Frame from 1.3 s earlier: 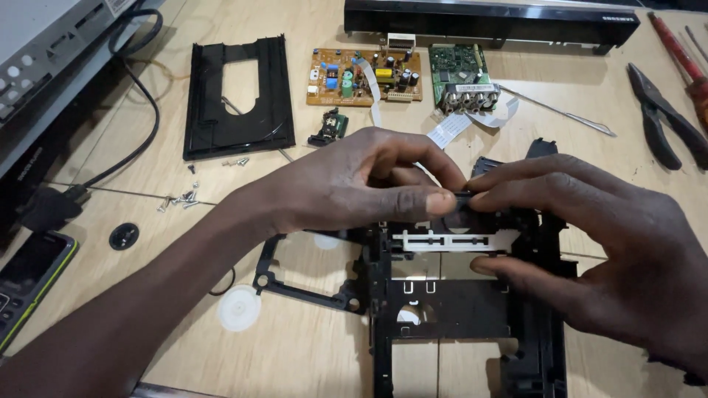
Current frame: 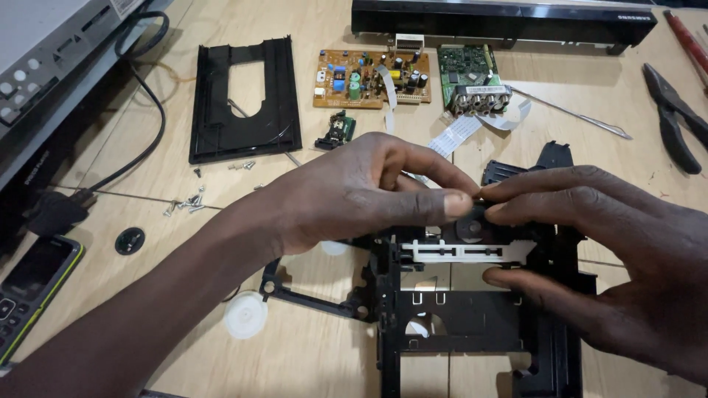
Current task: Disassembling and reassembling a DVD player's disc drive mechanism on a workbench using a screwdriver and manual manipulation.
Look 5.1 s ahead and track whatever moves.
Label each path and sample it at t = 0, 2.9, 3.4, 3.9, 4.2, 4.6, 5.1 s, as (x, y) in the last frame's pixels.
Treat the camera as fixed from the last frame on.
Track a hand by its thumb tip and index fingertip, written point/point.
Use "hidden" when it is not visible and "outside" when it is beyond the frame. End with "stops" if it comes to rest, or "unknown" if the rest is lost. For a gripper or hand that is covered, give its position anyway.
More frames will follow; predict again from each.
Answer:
black plastic disc drive chassis: (476, 315) (495, 261) (498, 264) (488, 282) (490, 285) (486, 288) (484, 294)
left hand: (463, 206)/(485, 202) (472, 142)/(487, 198) (450, 135)/(492, 201) (455, 238)/(490, 214) (458, 233)/(485, 217) (467, 244)/(492, 230) (469, 241)/(489, 235)

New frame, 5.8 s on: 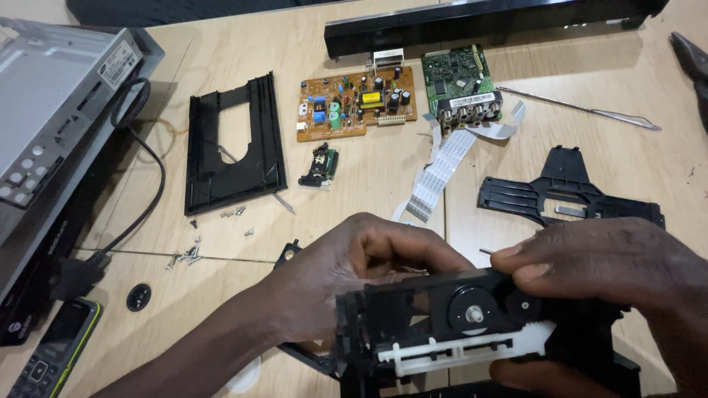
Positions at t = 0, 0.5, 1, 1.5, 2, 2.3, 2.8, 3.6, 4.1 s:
black plastic disc drive chassis: (473, 352) (477, 354) (478, 369) (469, 357) (473, 355) (474, 354) (477, 371) outside outside
left hand: (451, 298)/(477, 285) (429, 255)/(475, 265) (406, 281)/(480, 268) (417, 282)/(455, 250) (444, 299)/(470, 254) (445, 298)/(477, 258) (447, 304)/(476, 261) (444, 336)/(480, 274) (434, 341)/(470, 269)
right hand: (516, 366)/(532, 274) (506, 359)/(519, 262) (497, 356)/(514, 255) (503, 349)/(508, 248) (500, 340)/(510, 242) (495, 336)/(511, 239) outside (670, 167)/(621, 162) (588, 217)/(546, 207)

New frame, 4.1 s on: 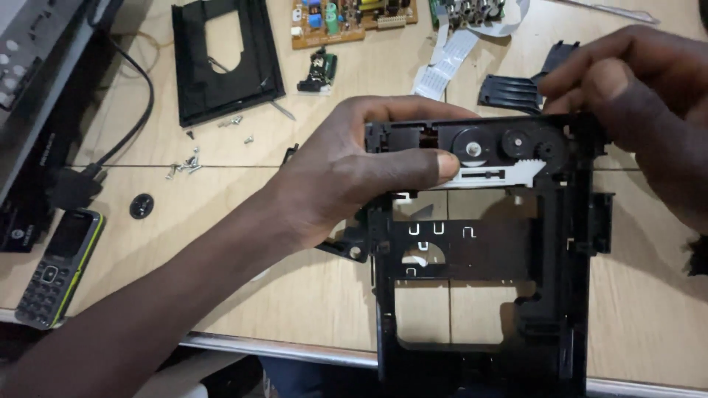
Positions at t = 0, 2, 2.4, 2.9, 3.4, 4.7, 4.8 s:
black plastic disc drive chassis: (481, 260) (437, 231) (430, 221) (438, 224) (458, 220) (454, 289) (467, 295)
black disc tray with oval cutout: (227, 55) (227, 55) (221, 49) (220, 47) outside outside outside
left hand: (450, 165)/(477, 132) (424, 164)/(462, 126) (425, 166)/(478, 129) (427, 176)/(485, 127) (459, 167)/(498, 122) (428, 198)/(472, 157) (438, 200)/(478, 153)

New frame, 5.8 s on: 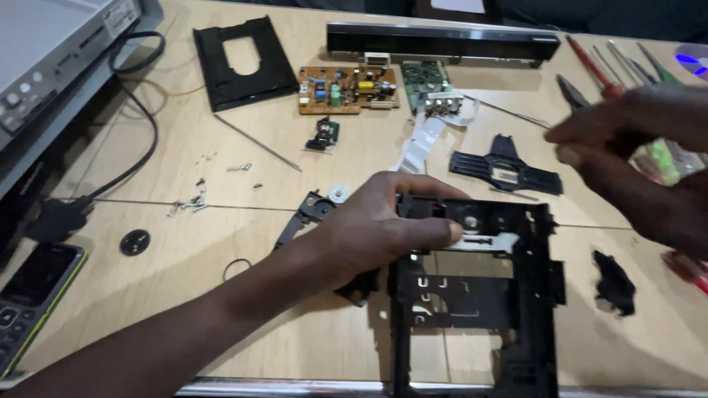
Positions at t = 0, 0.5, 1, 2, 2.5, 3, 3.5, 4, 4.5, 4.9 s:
black plastic disc drive chassis: (476, 307) (428, 268) (425, 275) (442, 294) (448, 310) (451, 310) stops
left hand: (461, 229)/(474, 206) (436, 224)/(464, 201) (420, 230)/(458, 210) (420, 231)/(454, 210) (436, 233)/(452, 214) (436, 233)/(453, 211) (437, 233)/(459, 212) (443, 230)/(459, 205) (443, 232)/(465, 214) (441, 232)/(464, 211)
right hand: (558, 149)/(550, 141) (281, 135)/(279, 128) (196, 146)/(197, 145) (335, 107)/(340, 110) (499, 228)/(484, 207) (488, 235)/(474, 221) (471, 238)/(457, 224) (476, 235)/(459, 224) (482, 230)/(462, 220) (471, 234)/(461, 217)

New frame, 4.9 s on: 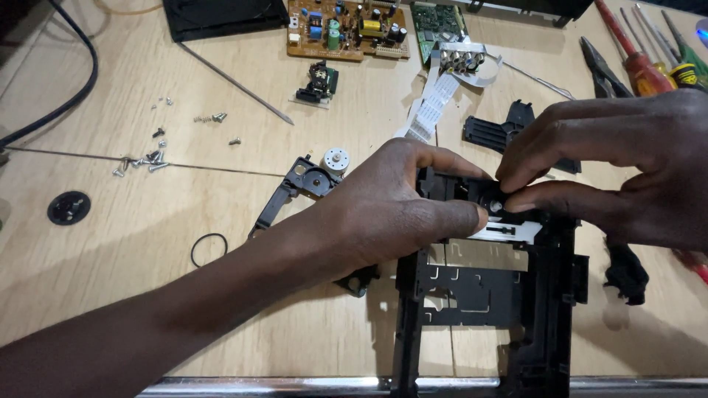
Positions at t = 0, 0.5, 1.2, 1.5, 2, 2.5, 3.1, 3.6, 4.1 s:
left hand: (487, 213)/(500, 186) (487, 212)/(505, 189) (488, 215)/(501, 192) (486, 216)/(502, 191) (489, 217)/(499, 196) (499, 221)/(511, 195) (505, 223)/(516, 195) (507, 223)/(513, 196) (501, 220)/(509, 201)
right hand: (512, 215)/(500, 194) (515, 213)/(499, 196) (511, 218)/(498, 197) (517, 212)/(498, 196) (553, 184)/(541, 163) (529, 237)/(490, 201) (505, 273)/(477, 184) (575, 292)/(558, 287) (561, 338)/(557, 292)

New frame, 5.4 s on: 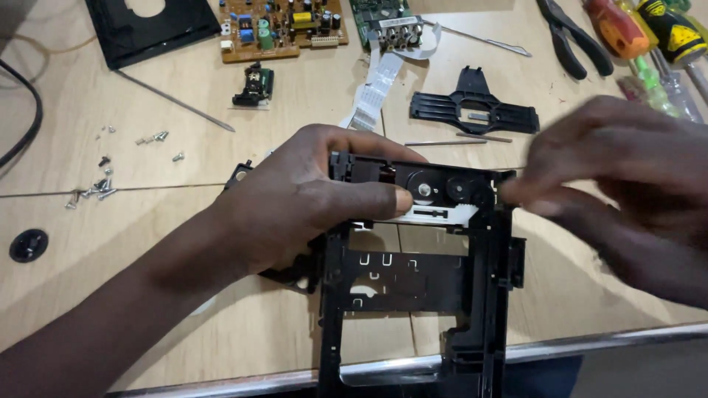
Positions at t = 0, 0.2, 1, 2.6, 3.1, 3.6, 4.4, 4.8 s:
black plastic disc drive chassis: (416, 285) (416, 280) (409, 266) (410, 271) (412, 277) (410, 277) (413, 287) (411, 285)
small thin metal blade: (462, 202) (451, 186) (464, 196) hidden hidden (446, 192) (477, 185) (492, 182)
left hand: (410, 200)/(429, 177) (408, 198)/(432, 176) (404, 189)/(425, 176) (399, 189)/(417, 170) (402, 192)/(418, 171) (397, 198)/(421, 187) (400, 205)/(425, 181) (403, 205)/(429, 189)
right hand: (528, 193)/(512, 181) (473, 182)/(468, 168) (493, 216)/(488, 186) unknown

